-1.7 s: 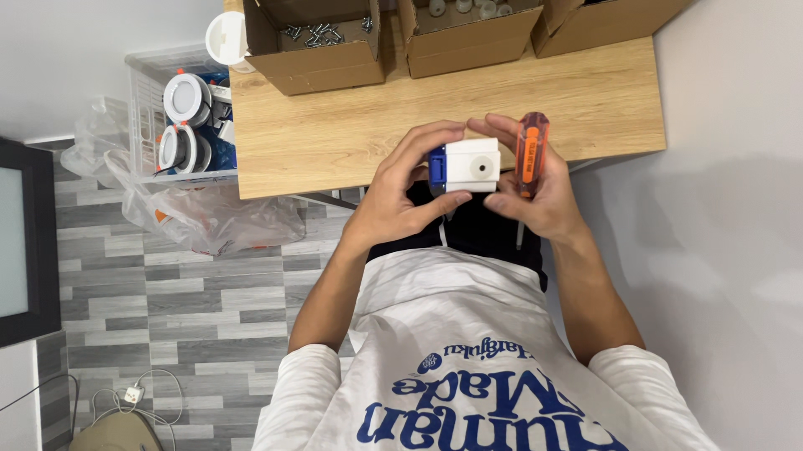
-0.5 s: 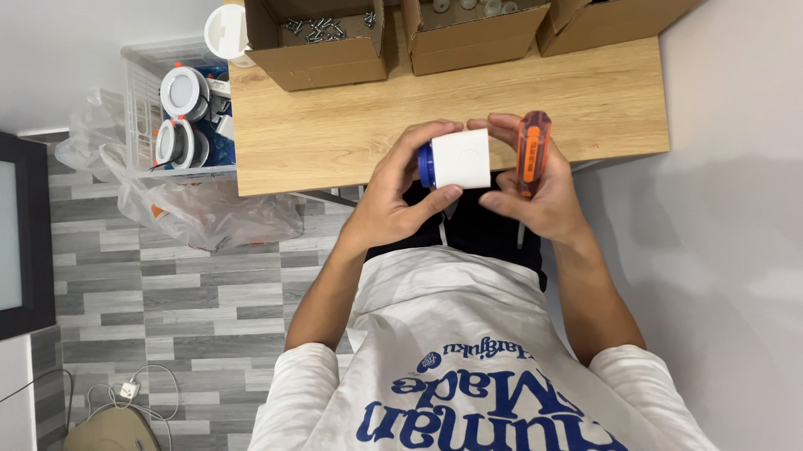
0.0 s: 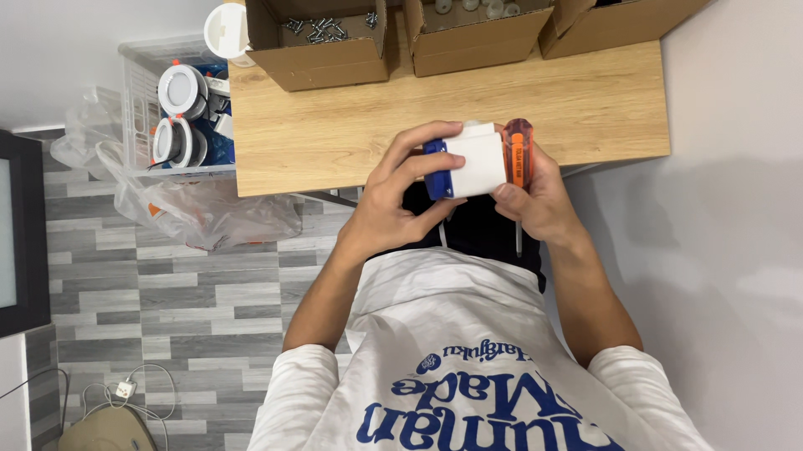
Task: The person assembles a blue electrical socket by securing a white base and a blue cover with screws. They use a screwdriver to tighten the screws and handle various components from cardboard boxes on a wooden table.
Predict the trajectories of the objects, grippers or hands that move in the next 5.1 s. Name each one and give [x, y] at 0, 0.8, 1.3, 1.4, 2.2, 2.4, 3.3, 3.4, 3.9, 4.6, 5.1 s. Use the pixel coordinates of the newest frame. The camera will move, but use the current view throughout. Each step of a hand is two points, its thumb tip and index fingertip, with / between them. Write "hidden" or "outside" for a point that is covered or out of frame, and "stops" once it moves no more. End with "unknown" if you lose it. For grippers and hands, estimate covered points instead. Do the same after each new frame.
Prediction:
assembled white and blue socket: [467, 164] [447, 179] [240, 115] [123, 92] [227, 135] hidden hidden hidden hidden hidden hidden
orange-handled screwdriver: [518, 175] [521, 180] [563, 127] [580, 118] [578, 129] [572, 130] [520, 129] [515, 126] [515, 109] [520, 115] [521, 115]
blue socket cover with black core: hidden hidden hidden hidden hidden hidden hidden hidden hidden outside [417, 23]
left hand: [469, 203]/[468, 165] [465, 214]/[459, 145] [269, 141]/[230, 95] [110, 115]/[111, 87] [216, 122]/[210, 126] [168, 76]/[166, 77] outside outside outside outside [458, 26]/[436, 4]
right hand: [498, 192]/[490, 141] [480, 211]/[493, 143] [533, 139]/[530, 104] [560, 109]/[538, 113] [559, 116]/[543, 126] [572, 109]/[542, 119] [503, 137]/[497, 109] [497, 136]/[491, 109] [496, 118]/[486, 100] [494, 125]/[488, 104] [496, 127]/[489, 103]

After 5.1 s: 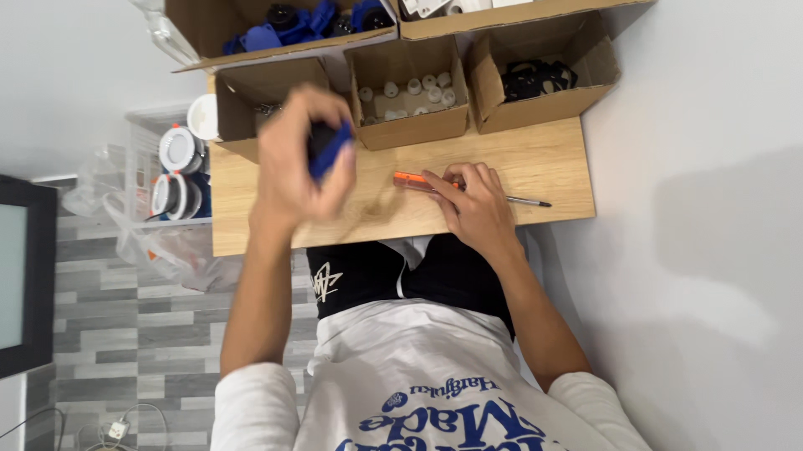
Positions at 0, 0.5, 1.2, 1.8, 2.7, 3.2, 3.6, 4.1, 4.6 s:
orange-handled screwdriver: [457, 188] [468, 164] stops
blue socket cover with black core: [327, 147] [365, 195] [379, 197] [379, 191] [375, 190] [365, 180] [365, 180] [371, 171] [376, 175]
black square gasket: hidden hidden hidden hidden [500, 100] [394, 175] [373, 177] stops
left hand: [355, 153]/[339, 135] [375, 210]/[366, 192] [401, 218]/[384, 188] [401, 214]/[386, 184] [402, 224]/[375, 172] [373, 192]/[370, 180] [360, 189]/[361, 185] [363, 182]/[362, 178] [362, 184]/[367, 181]
right hand: [437, 198]/[426, 180] [442, 185]/[440, 159] [527, 95]/[514, 76] [546, 88]/[554, 87] [519, 103]/[533, 97] [417, 178]/[416, 159] [407, 174]/[400, 157] [393, 182]/[387, 181] [397, 183]/[391, 184]

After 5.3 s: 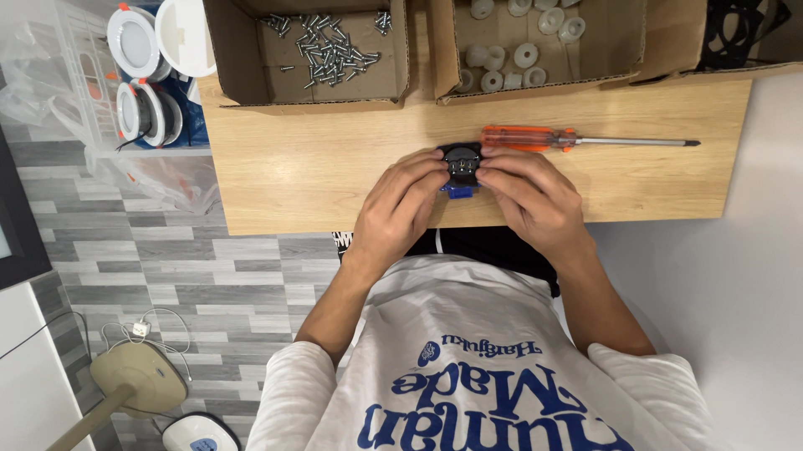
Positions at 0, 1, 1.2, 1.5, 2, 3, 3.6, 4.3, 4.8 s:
blue socket cover with black core: [462, 168] [461, 169] [462, 169] [461, 171] [460, 176] [463, 189] [461, 197] [435, 178] [438, 169]
black square gasket: [462, 164] [461, 170] [462, 170] [461, 173] [460, 178] [463, 194] [462, 201] [438, 180] [441, 169]
left hand: [442, 185]/[454, 178] [437, 189]/[450, 190] [438, 190]/[449, 193] [445, 194]/[451, 194] [473, 209]/[441, 187] [459, 214]/[445, 179] [451, 194]/[452, 185] [457, 215]/[442, 152] [449, 211]/[433, 141]
right hand: [482, 175]/[479, 176] [489, 182]/[480, 194] [490, 184]/[479, 195] [495, 188]/[480, 193] [501, 186]/[489, 175] [486, 183]/[483, 182] [480, 190]/[481, 186] [634, 7]/[673, 14] unknown

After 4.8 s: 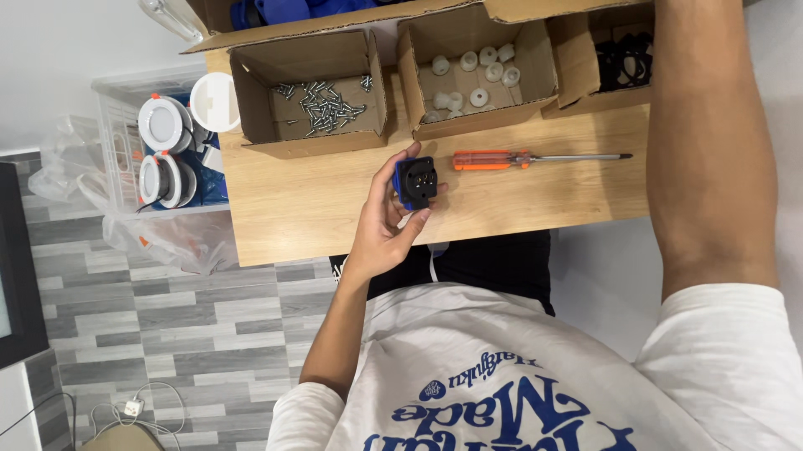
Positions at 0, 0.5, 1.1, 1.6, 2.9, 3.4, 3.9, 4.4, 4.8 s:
blue socket cover with black core: [415, 182] [407, 187] [386, 220] [394, 222] [427, 245] [430, 206] [440, 196] stops
black square gasket: [418, 182] [412, 185] [389, 220] [396, 222] [428, 240] hidden hidden hidden hidden
white socket base: hidden [572, 28] [448, 196] [435, 192] [437, 187] stops
left hand: [429, 218]/[409, 158] [428, 221]/[393, 164] [407, 258]/[375, 195] [425, 268]/[372, 207] [451, 276]/[406, 240] [464, 234]/[413, 191] [465, 215]/[437, 180] stops

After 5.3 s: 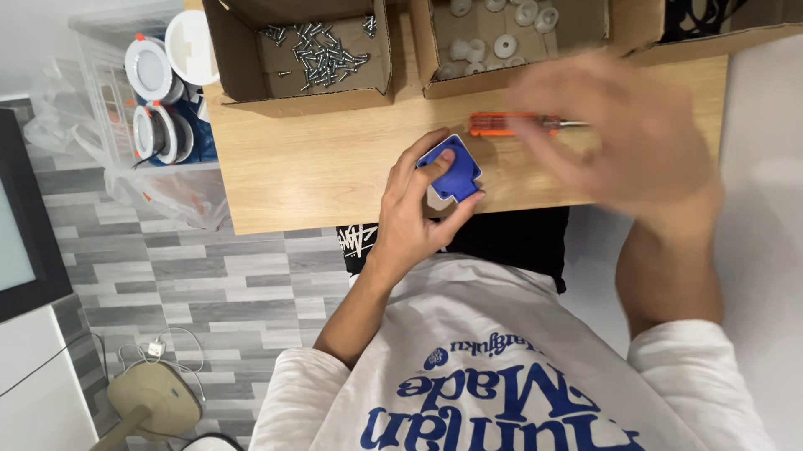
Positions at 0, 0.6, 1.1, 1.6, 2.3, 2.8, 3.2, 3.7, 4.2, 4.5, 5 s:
orange-handled screwdriver: [552, 123] [552, 123] [552, 123] [552, 123] [552, 123] [552, 123] [552, 123] [552, 123] [556, 128] [582, 136] [536, 6]
blue socket cover with black core: [450, 169] [449, 172] [446, 185] [451, 186] [454, 194] [452, 215] [456, 224] [453, 238] [426, 195] [430, 190] [434, 184]
white socket base: [448, 168] [447, 169] [443, 184] [448, 184] [453, 183] [454, 183] [455, 187] [449, 202] [423, 183] [427, 186] [432, 183]
white rubber grommet: hidden hidden [502, 96] [502, 190] [488, 192] [489, 197] hidden hidden hidden hidden hidden
left hand: [484, 202]/[454, 163] [476, 201]/[450, 162] [458, 231]/[430, 189] [469, 214]/[459, 178] [477, 218]/[456, 185] [474, 227]/[456, 217] [470, 234]/[463, 236] [463, 251]/[465, 257] [451, 211]/[435, 191] [454, 209]/[434, 186] [460, 202]/[440, 177]
right hand: [509, 123]/[511, 112] [484, 25]/[482, 32] [493, 120]/[505, 90] [503, 206]/[502, 194] [488, 202]/[488, 188] [487, 208]/[492, 192] [500, 189]/[487, 196] [473, 173]/[496, 228] [497, 143]/[501, 106] [544, 147]/[548, 112] [599, 62]/[600, 42]

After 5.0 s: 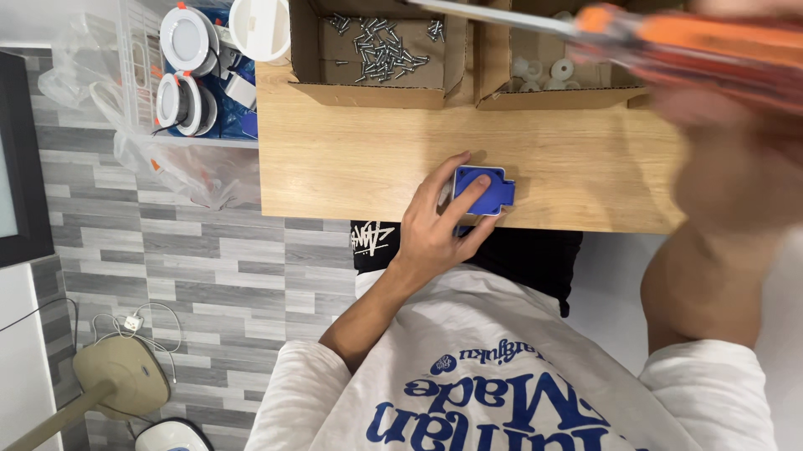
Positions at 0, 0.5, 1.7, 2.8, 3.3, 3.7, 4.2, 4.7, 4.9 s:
orange-handled screwdriver: [615, 35] [472, 42] [651, 42] [672, 46] [663, 51] [667, 48] [655, 68] [650, 59] [641, 60]
small metal screw: hidden hidden [430, 33] [421, 41] [416, 53] [419, 56] [422, 58] [428, 60] [430, 62]
left hand: [500, 212]/[488, 185] [503, 210]/[488, 183] [425, 55]/[410, 16] [436, 49]/[413, 23] [422, 55]/[396, 28] [431, 58]/[396, 31] [437, 62]/[406, 35] [434, 61]/[427, 47] [438, 60]/[430, 57]
right hand: [685, 95]/[683, 77] [475, 69]/[520, 48] [708, 72]/outside [773, 72]/[766, 65] outside/[751, 78] outside/[739, 87] [755, 115]/outside [745, 86]/[733, 102] [711, 64]/[727, 91]

